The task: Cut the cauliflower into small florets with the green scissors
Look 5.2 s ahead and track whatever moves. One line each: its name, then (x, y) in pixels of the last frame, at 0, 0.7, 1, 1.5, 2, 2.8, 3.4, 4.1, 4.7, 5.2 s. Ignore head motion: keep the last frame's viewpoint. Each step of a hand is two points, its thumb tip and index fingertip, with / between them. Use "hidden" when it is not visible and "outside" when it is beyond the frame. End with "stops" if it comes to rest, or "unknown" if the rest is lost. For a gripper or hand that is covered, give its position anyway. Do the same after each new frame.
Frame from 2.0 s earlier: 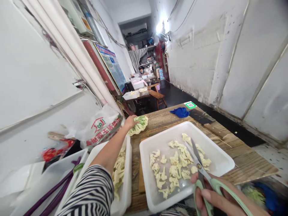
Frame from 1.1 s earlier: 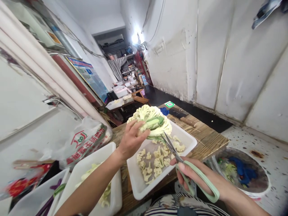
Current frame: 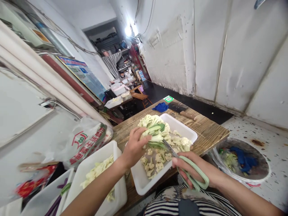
cauliflower head with green leaves: (153, 130) (144, 126) (147, 129) (148, 132) (144, 132) (149, 132) (152, 130) (148, 133) (145, 125) (149, 128)
green-handled scissors: (178, 158) (172, 154) (172, 150) (173, 152) (172, 162) (170, 161) (170, 158) (169, 155) (161, 157) (162, 155)
left hand: (145, 140)/(151, 138) (137, 137)/(136, 133) (140, 141)/(144, 138) (141, 143)/(145, 142) (136, 140)/(134, 133) (146, 133)/(142, 130) (148, 134)/(147, 128) (142, 136)/(142, 129) (136, 130)/(134, 125) (143, 135)/(141, 129)
right hand: (171, 159)/(178, 172) (169, 155)/(170, 173) (163, 152)/(178, 162) (160, 151)/(170, 164) (169, 155)/(167, 177) (165, 159)/(168, 178) (164, 153)/(166, 166) (165, 150)/(166, 164) (154, 154)/(157, 165) (156, 151)/(159, 162)

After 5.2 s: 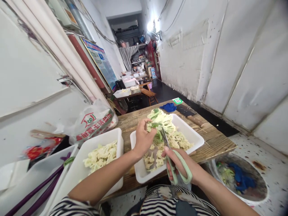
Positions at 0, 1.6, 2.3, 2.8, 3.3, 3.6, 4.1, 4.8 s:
cauliflower head with green leaves: (159, 123) (155, 124) (158, 126) (155, 127) (156, 128) (158, 127) (154, 128) (155, 127)
green-handled scissors: (169, 151) (173, 153) (177, 154) (174, 154) (176, 152) (176, 152) (171, 151) (172, 152)
left hand: (152, 128)/(151, 122) (145, 129)/(142, 125) (150, 135)/(149, 130) (146, 127)/(145, 124) (147, 128)/(146, 125) (150, 135)/(149, 130) (145, 129)/(144, 125) (146, 129)/(146, 125)
right hand: (164, 145)/(163, 157) (164, 150)/(173, 166) (167, 149)/(175, 164) (165, 147)/(172, 166) (165, 145)/(173, 163) (167, 145)/(171, 161) (162, 147)/(167, 160) (162, 148)/(170, 161)

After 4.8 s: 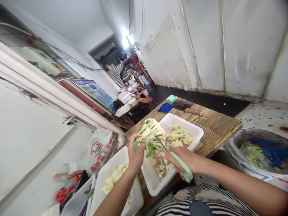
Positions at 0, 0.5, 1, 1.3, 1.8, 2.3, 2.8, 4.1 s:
cauliflower head with green leaves: (151, 135) (152, 134) (152, 136) (152, 136) (150, 134) (152, 136) (153, 140) (151, 141)
green-handled scissors: (171, 155) (172, 152) (171, 153) (172, 158) (176, 156) (177, 157) (180, 153) (178, 157)
left hand: (143, 141)/(142, 137) (147, 144)/(144, 139) (144, 141)/(142, 137) (143, 141)/(141, 137) (145, 145)/(142, 141) (151, 152)/(147, 148) (150, 147)/(146, 132) (153, 155)/(155, 151)
right hand: (159, 155)/(172, 165) (161, 150)/(171, 163) (163, 148)/(169, 165) (164, 153)/(170, 170) (165, 158)/(181, 165) (169, 156)/(181, 165) (170, 154)/(185, 165) (169, 163)/(184, 170)

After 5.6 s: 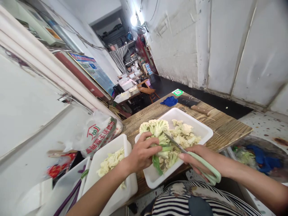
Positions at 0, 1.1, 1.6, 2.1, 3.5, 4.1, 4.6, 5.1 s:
cauliflower head with green leaves: (157, 136) (154, 137) (155, 138) (159, 140) (165, 138) (149, 131) (152, 139) (152, 138)
green-handled scissors: (187, 154) (189, 158) (188, 160) (188, 162) (193, 159) (188, 152) (183, 160) (188, 158)
left hand: (154, 149)/(162, 150) (153, 156)/(157, 155) (155, 162)/(158, 160) (162, 165)/(162, 167) (168, 174)/(168, 173) (147, 147)/(149, 148) (147, 153)/(148, 150) (146, 149)/(146, 144)
right hand: (177, 154)/(190, 166) (182, 159)/(198, 178) unknown

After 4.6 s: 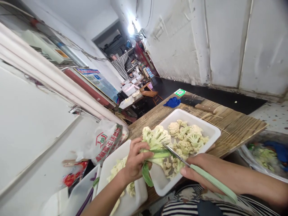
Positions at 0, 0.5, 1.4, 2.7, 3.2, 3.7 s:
cauliflower head with green leaves: (156, 144) (156, 143) (154, 147) (154, 137) (155, 139) (157, 146)
green-handled scissors: (189, 166) (195, 162) (184, 131) (183, 165) (186, 162) (190, 168)
left hand: (152, 160)/(152, 156) (150, 155)/(150, 150) (143, 147)/(142, 137) (143, 145)/(142, 136) (148, 150)/(147, 142) (152, 156)/(151, 151)
right hand: (181, 170)/(197, 182) (186, 165)/(198, 176) (172, 119)/(177, 128) (170, 169)/(186, 181) (174, 162)/(200, 188) (176, 168)/(194, 184)

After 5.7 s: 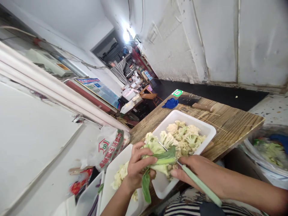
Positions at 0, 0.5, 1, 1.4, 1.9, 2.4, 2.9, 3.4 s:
cauliflower head with green leaves: (160, 154) (157, 154) (151, 144) (150, 148) (148, 144) (149, 151) (147, 144) (146, 141)
green-handled scissors: (183, 167) (182, 167) (175, 156) (181, 145) (169, 165) (170, 166) (178, 157) (168, 163)
left hand: (154, 165)/(156, 160) (153, 167)/(153, 161) (145, 149)/(146, 143) (139, 149)/(139, 139) (143, 150)/(140, 143) (145, 158)/(141, 153) (142, 146)/(139, 138) (142, 147)/(139, 139)
right hand: (173, 171)/(182, 178) (174, 179)/(179, 178) (166, 148)/(171, 165) (176, 139)/(177, 158) (164, 157)/(163, 176) (162, 161)/(168, 180) (172, 145)/(173, 170) (164, 154)/(164, 178)

